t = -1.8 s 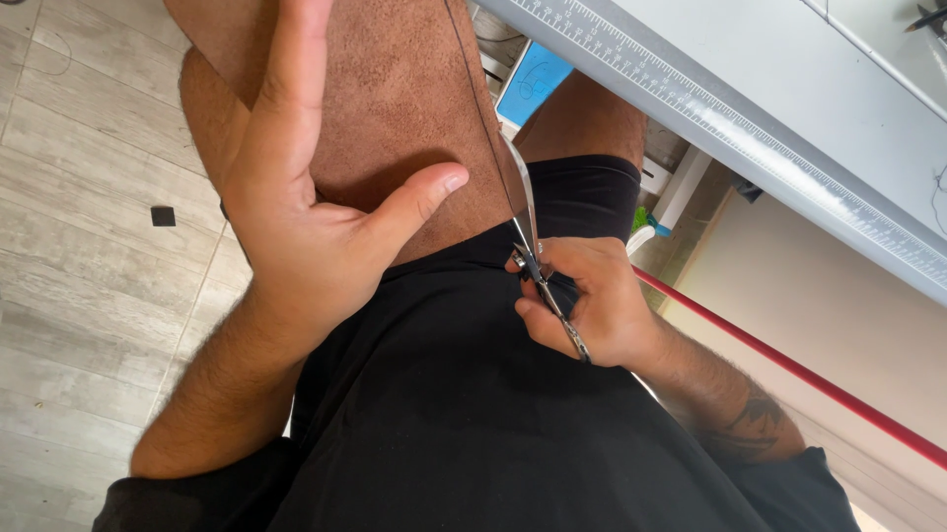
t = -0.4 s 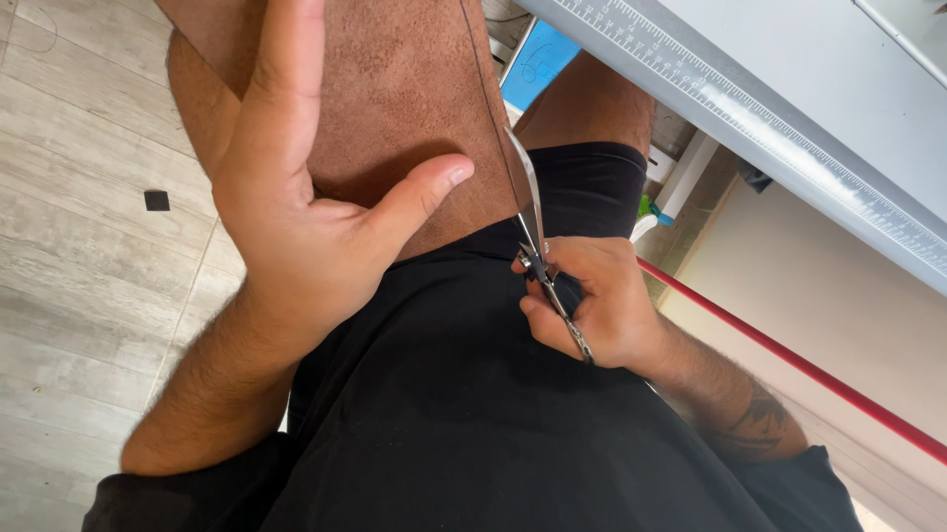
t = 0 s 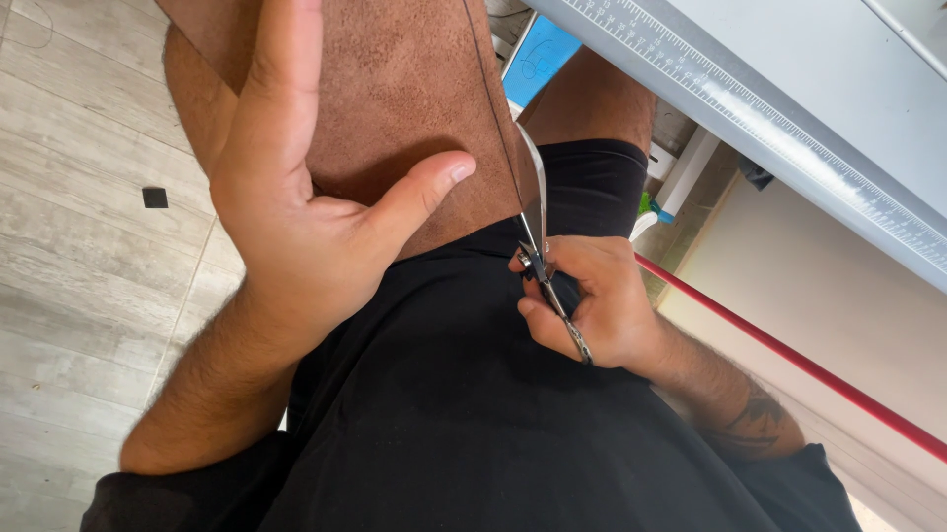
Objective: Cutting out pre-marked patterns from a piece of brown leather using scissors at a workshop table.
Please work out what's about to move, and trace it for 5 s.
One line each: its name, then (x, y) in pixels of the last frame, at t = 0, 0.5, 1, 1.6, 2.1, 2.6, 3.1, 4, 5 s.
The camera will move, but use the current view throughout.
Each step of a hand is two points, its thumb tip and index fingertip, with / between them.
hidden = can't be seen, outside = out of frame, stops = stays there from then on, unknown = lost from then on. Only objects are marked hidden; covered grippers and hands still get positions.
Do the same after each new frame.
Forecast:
brown leather piece: (382, 92) (383, 96) (382, 97) (383, 100) (393, 103) (397, 108) (395, 109) (405, 107) (402, 115)
left hand: (477, 140)/outside (474, 142)/outside (472, 141)/outside (473, 144)/outside (480, 159)/(327, 2) (487, 165)/(335, 6) (483, 170)/(318, 6) (489, 151)/outside (490, 165)/(356, 7)

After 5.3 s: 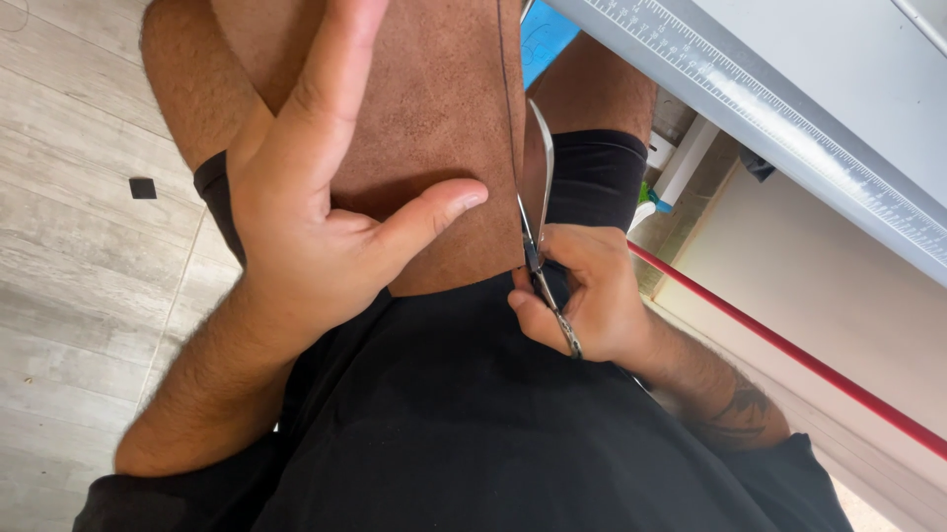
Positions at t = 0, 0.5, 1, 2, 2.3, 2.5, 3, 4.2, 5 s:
brown leather piece: (405, 115) (419, 121) (414, 119) (394, 121) (397, 121) (400, 122) (408, 130) (417, 111) (434, 132)
left hand: (493, 166)/outside (509, 179)/(388, 9) (504, 178)/(373, 9) (481, 156)/(359, 8) (481, 156)/(360, 3) (484, 160)/(362, 1) (494, 178)/(376, 8) (493, 178)/outside (499, 156)/(413, 41)
right hand: (519, 290)/(532, 291) (520, 280)/(542, 285) (526, 282)/(551, 293) (517, 283)/(547, 283) (524, 282)/(537, 289) (529, 283)/(537, 292) (516, 296)/(545, 285) (519, 281)/(542, 289) (528, 267)/(554, 277)

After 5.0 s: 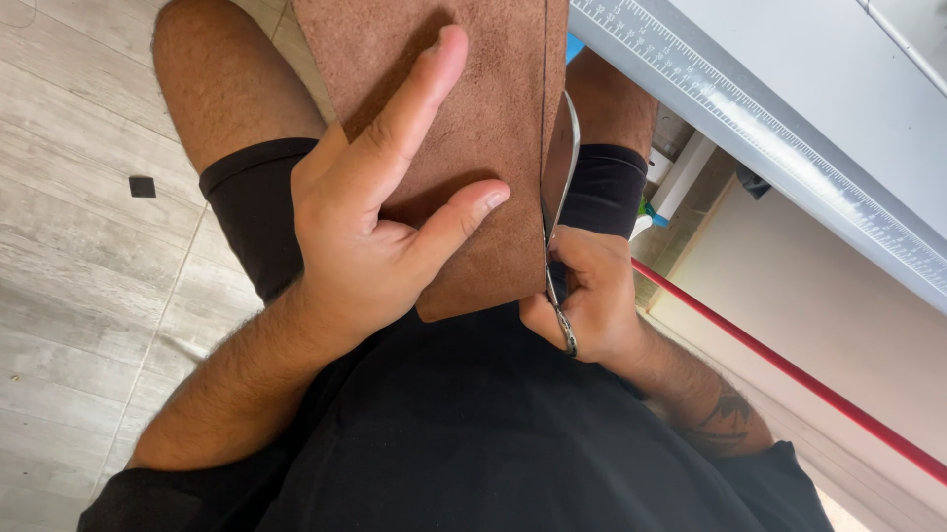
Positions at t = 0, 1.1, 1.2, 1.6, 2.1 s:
brown leather piece: (451, 142) (482, 157) (486, 156) (478, 148) (484, 125)
left hand: (511, 166)/(437, 54) (530, 197)/(475, 89) (531, 197)/(477, 89) (530, 196)/(474, 86) (521, 152)/(494, 63)
right hand: (533, 275)/(558, 286) (540, 269)/(565, 282) (541, 268)/(564, 281) (542, 273)/(556, 285) (532, 277)/(529, 267)

